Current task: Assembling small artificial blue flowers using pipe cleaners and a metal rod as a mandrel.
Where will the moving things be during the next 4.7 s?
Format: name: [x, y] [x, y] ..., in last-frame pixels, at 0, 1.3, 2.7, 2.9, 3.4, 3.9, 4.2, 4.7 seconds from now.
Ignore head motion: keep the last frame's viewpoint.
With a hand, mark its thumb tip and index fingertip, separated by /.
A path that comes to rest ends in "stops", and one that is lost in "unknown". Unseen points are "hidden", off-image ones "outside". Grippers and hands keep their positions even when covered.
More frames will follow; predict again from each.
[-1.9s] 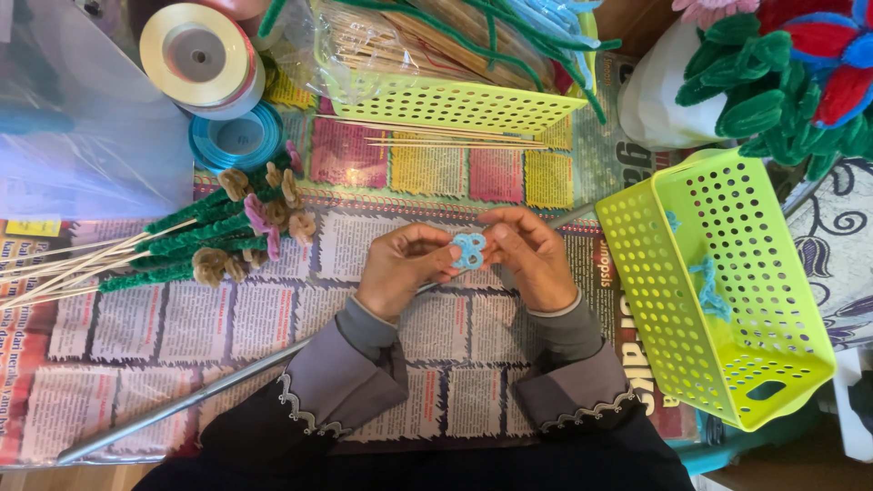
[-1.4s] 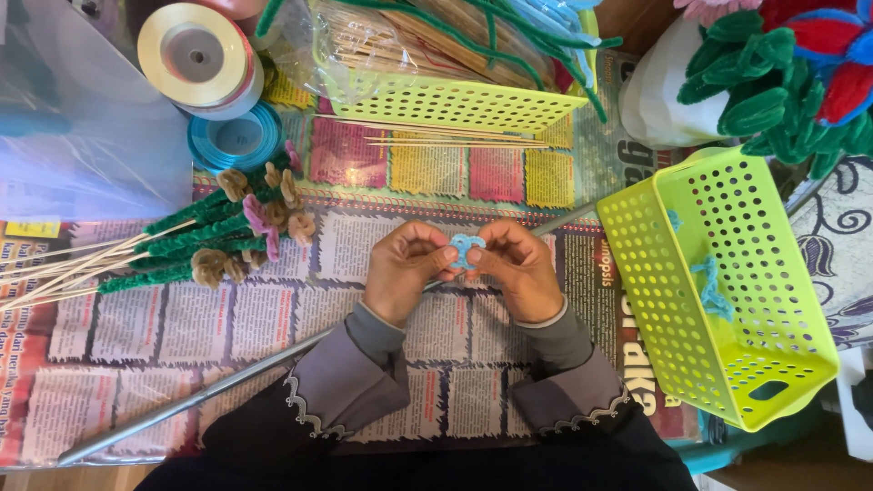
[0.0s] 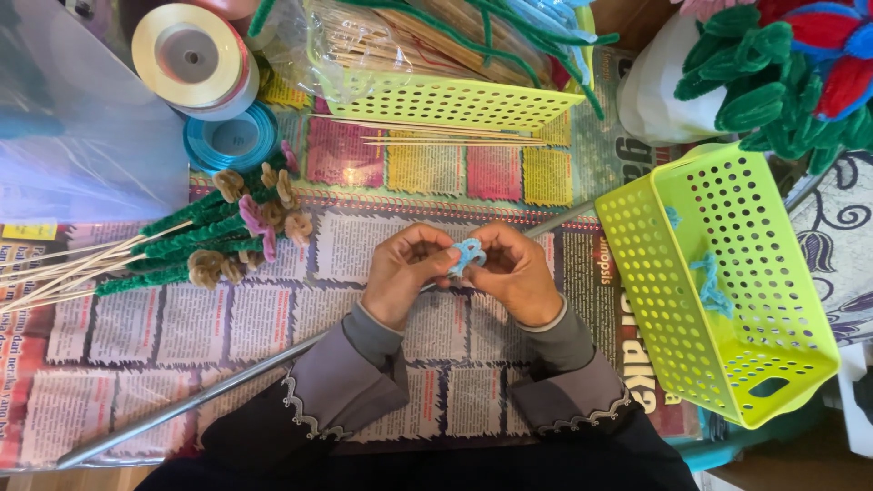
small light blue pipe cleaner flower: [467, 255] [460, 249] [477, 240] [475, 239] [462, 252] [454, 260] [454, 260] [464, 246]
left hand: [451, 255]/[450, 248] [450, 252]/[454, 241] [452, 246]/[458, 227] [455, 249]/[458, 227] [450, 251]/[448, 220] [446, 249]/[448, 220] [442, 245]/[438, 226] [453, 244]/[446, 216]
right hand: [466, 271]/[469, 248] [491, 250]/[477, 236] [478, 248]/[473, 236] [476, 248]/[473, 236] [484, 239]/[470, 231] [469, 257]/[469, 246] [468, 256]/[469, 248] [488, 235]/[473, 228]

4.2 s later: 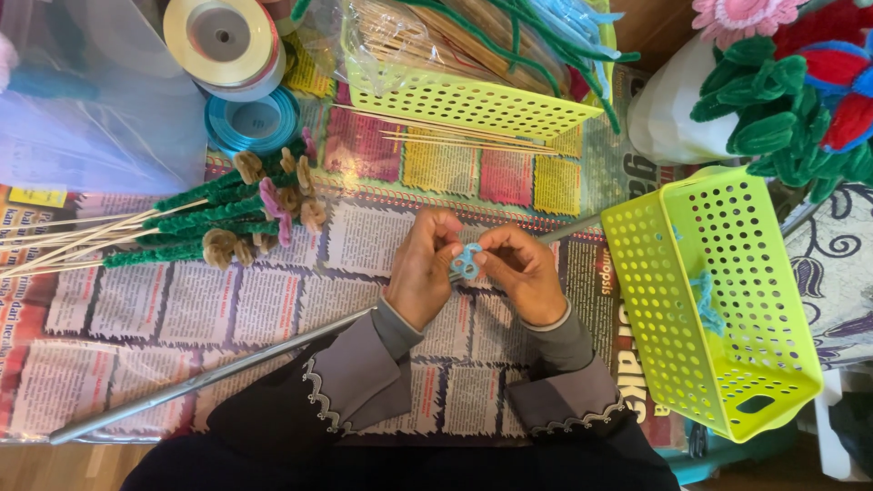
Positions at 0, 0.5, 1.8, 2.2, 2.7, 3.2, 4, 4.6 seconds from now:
small light blue pipe cleaner flower: [465, 261] [476, 247] [480, 249] [486, 260] [484, 244] [774, 241] hidden hidden
long silver metal rod: [329, 329] [329, 329] [329, 329] [329, 329] [329, 329] [316, 312] [284, 293] [286, 295]
left hand: [455, 245]/[453, 226] [466, 245]/[461, 216] [463, 243]/[468, 235] [466, 257]/[467, 251] [459, 236]/[457, 223] [467, 276]/[464, 262] [437, 250]/[444, 233] [438, 251]/[445, 237]
right hand: [479, 258]/[480, 250] [501, 238]/[486, 230] [491, 255]/[489, 238] [494, 262]/[496, 248] [496, 247]/[497, 227] [791, 264]/[818, 252] outside outside

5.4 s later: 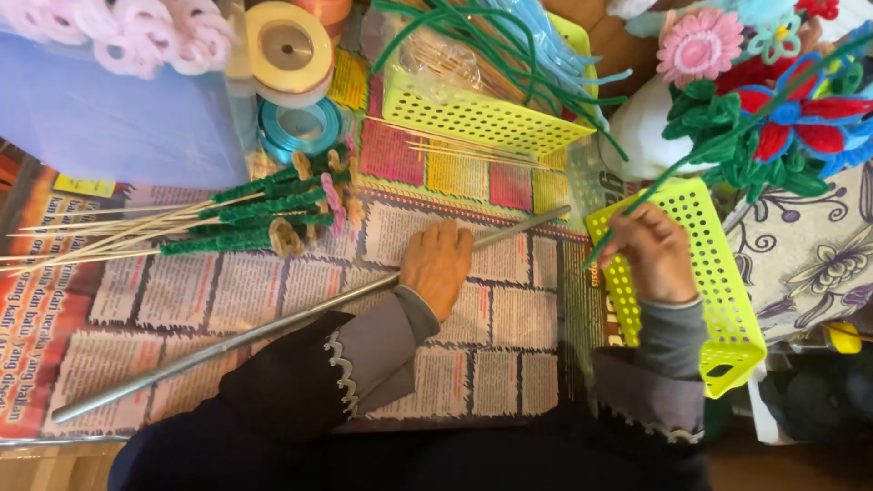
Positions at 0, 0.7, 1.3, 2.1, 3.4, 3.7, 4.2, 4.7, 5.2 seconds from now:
long silver metal rod: [327, 306] [354, 303] [348, 266] [352, 262] [338, 293] [337, 299] [334, 316] [332, 318] [331, 325]
green pipe cleaner: [709, 145] [518, 171] [515, 153] stops
green pipe cleaner: hidden hidden hidden [579, 134] [546, 182] stops
light blue pipe cleaner: hidden hidden hidden outside [517, 168] [582, 220] [592, 207] [553, 204] [529, 234]
light blue pipe cleaner: hidden hidden hidden [646, 42] [520, 155] [549, 173] stops
left hand: [457, 255]/[460, 237] [452, 277]/[455, 258] [469, 256]/[477, 237] [471, 258]/[475, 243] [477, 277]/[474, 265] [470, 275]/[465, 266] [509, 303]/[471, 289] [512, 313]/[478, 297] [494, 293]/[484, 288]
right hand: [623, 222]/[617, 222] [541, 253]/[541, 251] [569, 31]/[568, 24] [651, 62]/[655, 51] [555, 165]/[540, 147] [622, 232]/[594, 212] [537, 254]/[549, 257] [523, 251]/[532, 253] [538, 240]/[503, 216]

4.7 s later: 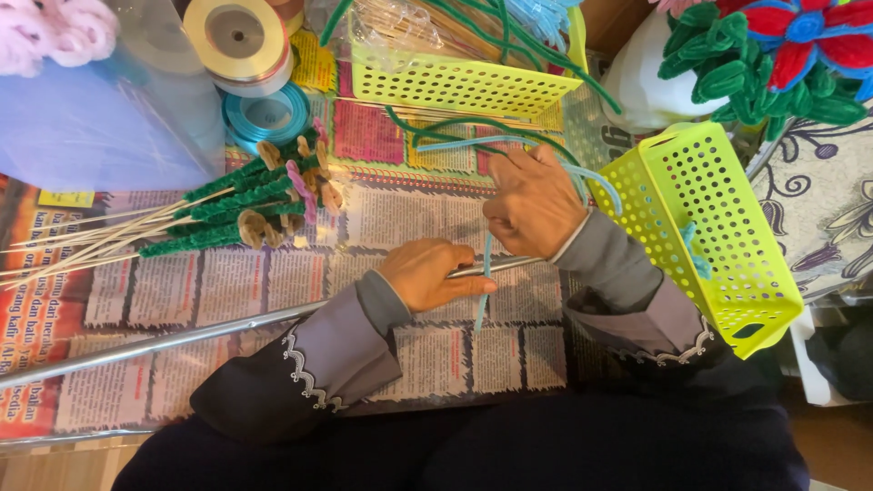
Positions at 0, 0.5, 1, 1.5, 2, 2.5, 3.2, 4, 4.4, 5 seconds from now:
long silver metal rod: [300, 311] [299, 318] [309, 314] [311, 313] [316, 287] [307, 300] [314, 298] [311, 294] [308, 303] [310, 303]
light blue pipe cleaner: [525, 170] [504, 205] [489, 148] [432, 192] [477, 239] [532, 221] [483, 205] [468, 237] [503, 236] [488, 212]
left hand: [492, 290]/[460, 276] [474, 271]/[465, 267] [476, 266]/[456, 273] [474, 280]/[459, 277] [471, 243]/[459, 232] [470, 257]/[457, 251] [473, 256]/[479, 230] [464, 244]/[464, 218] [468, 254]/[470, 236] [474, 262]/[485, 240]
right hand: [499, 224]/[508, 225] [514, 210]/[473, 189] [501, 274]/[502, 216] [469, 272]/[467, 229] [487, 268]/[486, 243] [485, 245]/[482, 234] [493, 194]/[495, 187] [473, 265]/[468, 251] [526, 236]/[502, 255] [538, 177]/[478, 212]

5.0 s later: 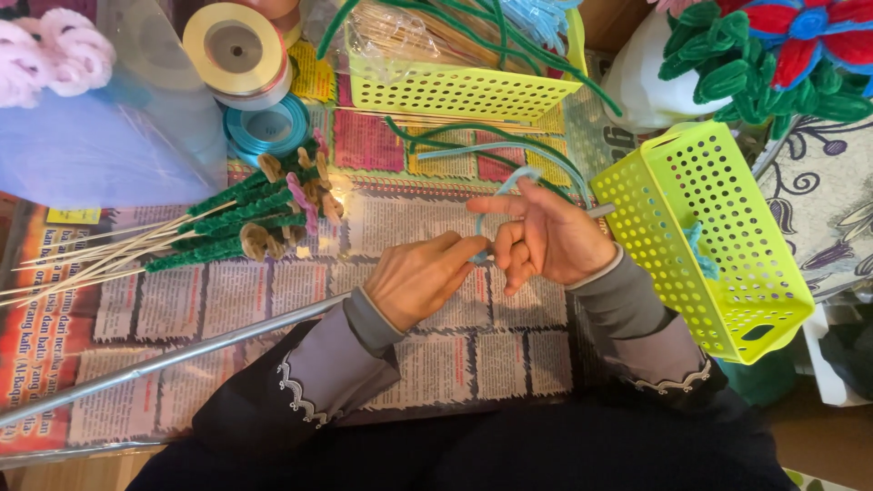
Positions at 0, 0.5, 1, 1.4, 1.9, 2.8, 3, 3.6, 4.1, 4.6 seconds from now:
long silver metal rod: [308, 312] [306, 303] [299, 298] [292, 300] [293, 305] [294, 302] [297, 300] [287, 301] [286, 305] [285, 308]
light blue pipe cleaner: [484, 218] [465, 235] [457, 236] [453, 241] [469, 237] [460, 239] [457, 239] [452, 238] [459, 240] [462, 234]
left hand: [471, 268]/[482, 246] [461, 257]/[473, 233] [452, 249]/[460, 218] [444, 247]/[452, 224] [451, 260]/[460, 239] [447, 256]/[466, 225] [446, 253]/[462, 222] [442, 249]/[458, 216] [447, 254]/[459, 227] [449, 254]/[471, 213]
right hand: [533, 181]/[474, 218] [486, 246]/[490, 191] [472, 252]/[471, 236] [483, 278]/[469, 267] [494, 200]/[480, 197] [491, 184]/[494, 168] [504, 261]/[499, 243] [469, 262]/[467, 255] [490, 243]/[477, 233] [474, 195]/[469, 189]

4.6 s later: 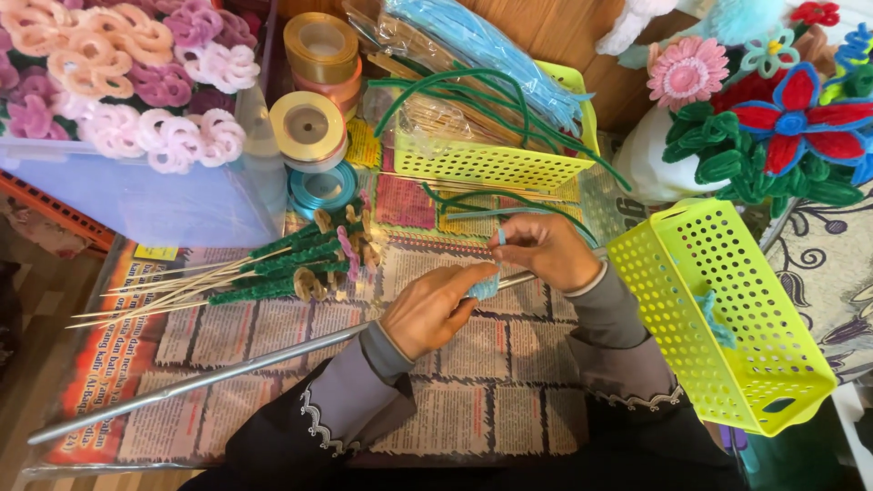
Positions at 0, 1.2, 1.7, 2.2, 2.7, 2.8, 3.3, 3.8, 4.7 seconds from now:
long silver metal rod: [327, 340] [334, 337] [343, 331] [345, 328] [327, 328] [318, 326] [318, 338] [299, 341] [304, 330]
light blue pipe cleaner: [486, 285] [484, 286] [490, 284] [497, 286] [481, 278] [471, 275] [486, 273] [526, 259] [544, 241]
left hand: [473, 302]/[494, 266] [470, 295]/[490, 267] [477, 289]/[490, 265] [481, 289]/[501, 268] [474, 282]/[482, 267] [469, 279]/[474, 267] [487, 281]/[490, 263] [522, 264]/[525, 251] [546, 248]/[543, 233]
right hand: [498, 251]/[493, 246] [497, 289]/[488, 290] [502, 281]/[493, 288] [515, 272]/[500, 279] [522, 260]/[509, 264] [553, 249]/[546, 243] [571, 244]/[572, 233] [565, 254]/[559, 242] [574, 262]/[588, 242]

